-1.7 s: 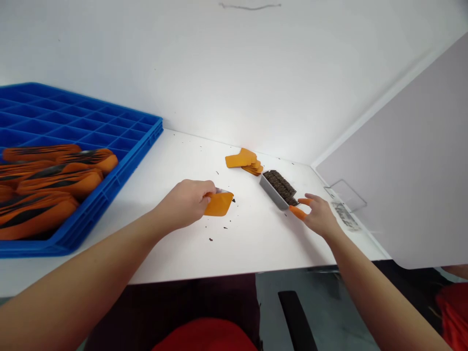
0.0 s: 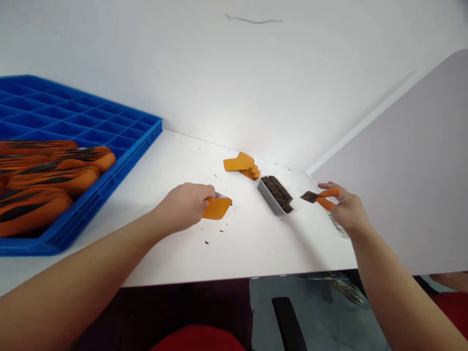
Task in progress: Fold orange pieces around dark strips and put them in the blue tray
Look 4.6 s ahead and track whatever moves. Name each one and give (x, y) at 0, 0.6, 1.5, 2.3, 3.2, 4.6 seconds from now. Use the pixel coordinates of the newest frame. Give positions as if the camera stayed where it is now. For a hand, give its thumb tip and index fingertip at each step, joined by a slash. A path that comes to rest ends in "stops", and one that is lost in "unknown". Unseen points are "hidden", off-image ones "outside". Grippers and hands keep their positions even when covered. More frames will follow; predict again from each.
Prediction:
dark brown strip: (309, 197) (232, 194) (231, 196) (229, 199) hidden hidden
left hand: (207, 199)/(214, 202) (205, 206)/(216, 205) (208, 202)/(217, 196) (208, 197)/(215, 192) (208, 195)/(215, 192) (212, 203)/(219, 202)
right hand: (321, 198)/(322, 198) (242, 196)/(243, 196) (240, 200)/(242, 201) (229, 208)/(230, 193) (230, 202)/(230, 210) (225, 199)/(218, 201)

